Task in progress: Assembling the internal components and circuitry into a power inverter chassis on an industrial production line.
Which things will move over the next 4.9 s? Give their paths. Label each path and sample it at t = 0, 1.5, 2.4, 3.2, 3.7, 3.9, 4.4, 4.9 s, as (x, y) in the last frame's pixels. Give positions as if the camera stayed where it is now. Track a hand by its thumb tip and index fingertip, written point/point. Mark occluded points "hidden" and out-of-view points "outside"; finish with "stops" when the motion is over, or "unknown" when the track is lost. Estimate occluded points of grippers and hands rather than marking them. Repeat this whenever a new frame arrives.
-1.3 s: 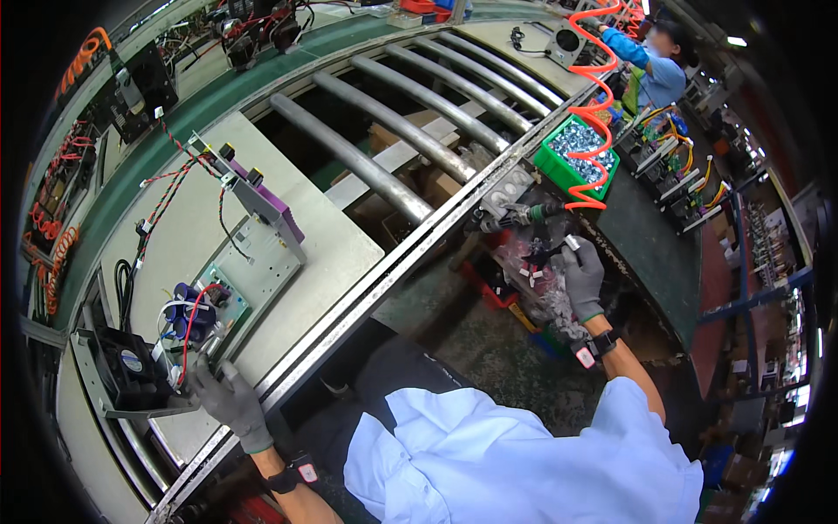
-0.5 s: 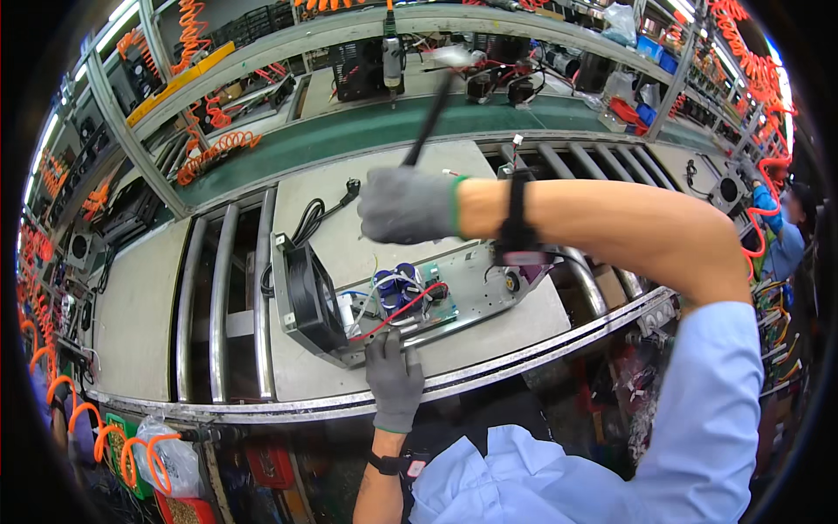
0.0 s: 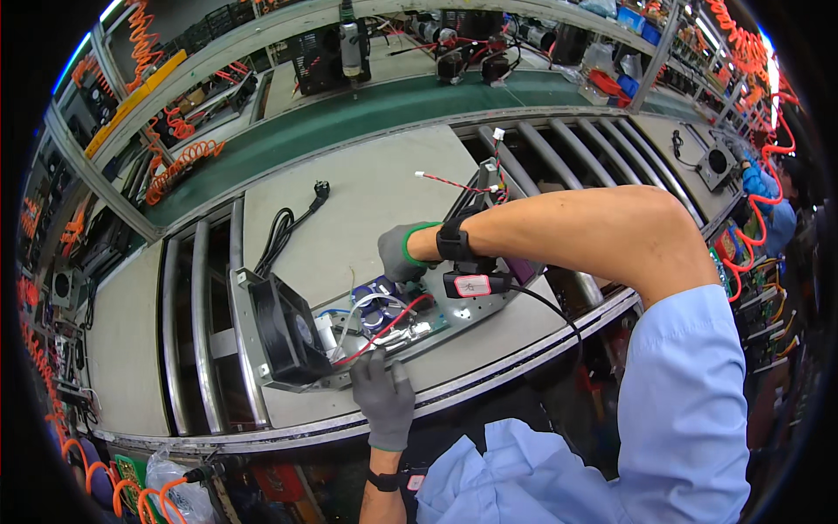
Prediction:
black sleeved cable with white connector: (461, 204) (467, 214) (473, 255) stops
green circuit board assembly with heat sinks: (770, 348) (770, 348) (770, 348) (770, 348) (770, 348) (783, 349) (783, 382) hidden
metal inverter chassis with fan and purple panel: (386, 312) (388, 315) (386, 293) stops
left hand: (395, 366)/(382, 351) (402, 370)/(386, 354) (320, 407)/(304, 397) (311, 369)/(297, 362) (323, 387)/(290, 379) (341, 410)/(312, 402) (312, 397)/(307, 383) (454, 419)/(464, 415)
right hand: (410, 276)/(416, 270) (408, 286)/(417, 283) (398, 325)/(402, 312) (693, 358)/(697, 351) (760, 355)/(759, 363) (777, 346)/(778, 358) (767, 368)/(765, 374) (785, 405)/(772, 418)

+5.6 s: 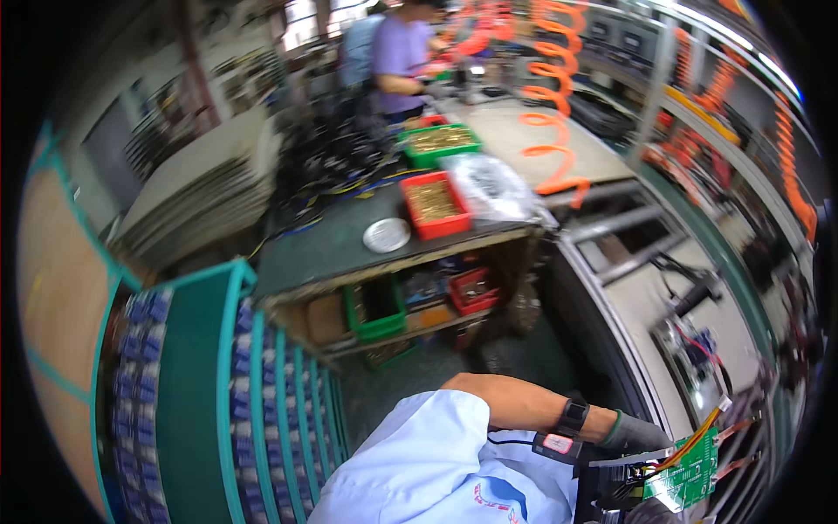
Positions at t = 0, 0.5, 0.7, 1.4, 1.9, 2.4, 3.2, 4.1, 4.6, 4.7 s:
green circuit board assembly with heat sinks: (655, 482) (712, 360) (701, 368) (712, 382) (698, 396) (689, 396) (644, 342) (720, 283) (704, 276) (701, 281)
left hand: (676, 458)/(669, 469) (701, 392)/(762, 334) (707, 392)/(744, 395) (662, 375)/(670, 317) (652, 405)/(657, 409) (661, 349)/(673, 380) (633, 316)/(659, 320) (742, 279)/(739, 287) stops
right hand: (668, 482)/(652, 450) (625, 461)/(666, 423) (704, 487)/(711, 439) (711, 468)/(716, 449) (703, 471)/(713, 451) (691, 461)/(702, 445) (704, 434)/(752, 402) (777, 370)/(769, 370) (781, 385)/(773, 375) (780, 385)/(771, 377)

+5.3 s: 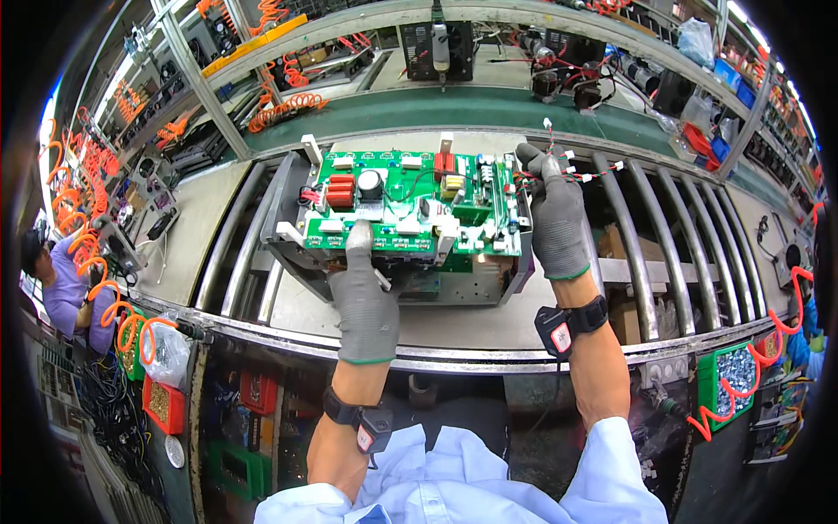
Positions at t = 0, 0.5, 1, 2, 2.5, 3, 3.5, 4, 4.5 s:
green circuit board assembly with heat sinks: (403, 210) (407, 226) (410, 214) (408, 217) (403, 218) (396, 225) (391, 226) (401, 229) (401, 229)
metal inverter chassis with fan and purple panel: (403, 262) (403, 262) (403, 262) (403, 262) (381, 276) (398, 270) (377, 276) (406, 263) (406, 263)
left hand: (355, 225)/(372, 225) (366, 237)/(378, 241) (382, 223)/(382, 242) (394, 210)/(380, 259) (365, 295)/(357, 295) (370, 293)/(366, 301) (344, 276)/(331, 249) (339, 284)/(307, 255) (328, 299)/(304, 272)
right hand: (550, 158)/(521, 170) (551, 159)/(524, 167) (548, 156)/(523, 164) (435, 242)/(419, 174) (450, 233)/(438, 177) (448, 250)/(427, 186) (443, 251)/(418, 183) (581, 126)/(578, 123) (513, 199)/(506, 199)

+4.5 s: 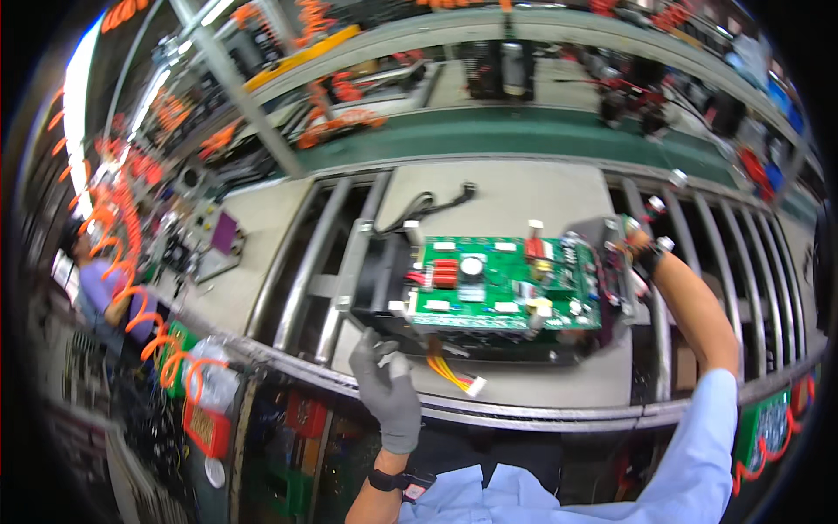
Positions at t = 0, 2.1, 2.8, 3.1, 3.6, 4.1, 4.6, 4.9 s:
pneumatic angle wrench with orange coiled hose: (262, 377) (262, 377) hidden hidden hidden hidden (278, 380) (283, 384)
left hand: (397, 358)/(371, 329) (314, 411)/(311, 407) (252, 430)/(245, 423) (339, 388)/(331, 374) (372, 386)/(356, 374) (346, 402)/(343, 393) (276, 369)/(276, 371) (277, 366)/(277, 368)
right hand: (585, 240)/(577, 240) (640, 291)/(635, 284) (645, 323)/(642, 301) (701, 417)/(704, 412) (786, 403)/(790, 394) (751, 359)/(742, 348) (797, 359)/(803, 341) (766, 406)/(775, 393)

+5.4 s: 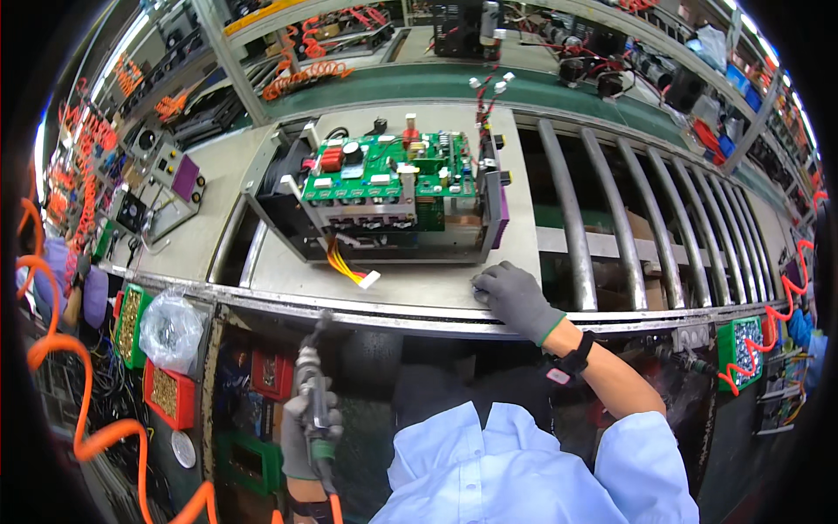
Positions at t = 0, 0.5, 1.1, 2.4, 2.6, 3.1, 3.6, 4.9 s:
pneumatic angle wrench with orange coiled hose: (314, 400) (401, 363) (409, 347) (434, 293) (435, 294) (433, 288) (431, 284) (438, 280)
left hand: (302, 396)/(318, 383) (411, 374)/(421, 358) (429, 375)/(433, 349) (465, 308)/(451, 288) (464, 308)/(453, 290) (465, 302)/(454, 284) (464, 292)/(456, 280) (470, 290)/(458, 278)
right hand: (481, 294)/(479, 283) (479, 296)/(472, 286) (484, 283)/(480, 287) (489, 219)/(518, 204) (492, 220)/(523, 203) (489, 220)/(518, 203) (487, 220)/(521, 197) (495, 226)/(503, 222)

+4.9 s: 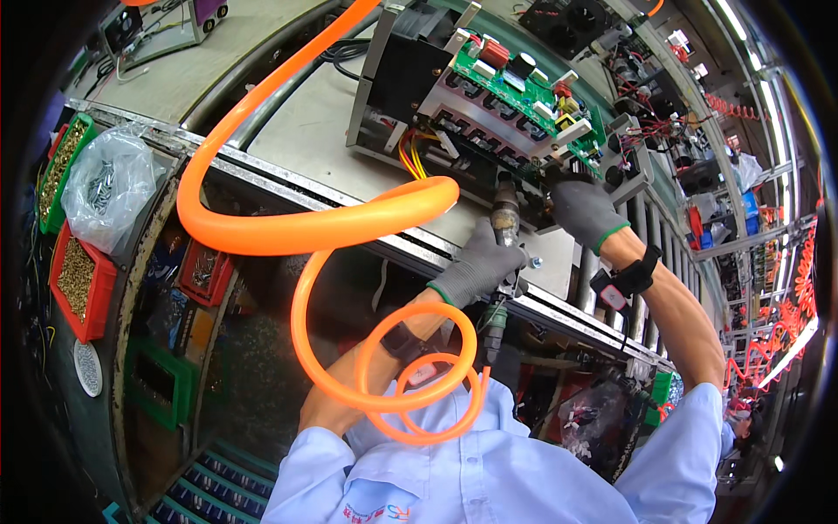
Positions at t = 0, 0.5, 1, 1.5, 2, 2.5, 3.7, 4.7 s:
pneumatic angle wrench with orange coiled hose: (505, 233) (506, 235) (510, 233) (508, 235) (486, 240) (455, 282) (480, 267) (510, 246)
small silver bolt: (537, 262) (537, 262) (537, 262) (537, 262) (531, 253) (525, 245) hidden hidden
left hand: (524, 256)/(505, 238) (525, 261)/(505, 241) (532, 262)/(514, 239) (530, 257)/(518, 245) (507, 255)/(492, 236) (472, 300)/(465, 288) (496, 291)/(485, 276) (525, 223)/(521, 229)
right hand: (560, 206)/(563, 206) (562, 208)/(564, 206) (566, 203)/(565, 198) (560, 204)/(561, 206) (528, 267)/(530, 267) (527, 245)/(524, 245) (550, 231)/(533, 241) (523, 230)/(537, 220)

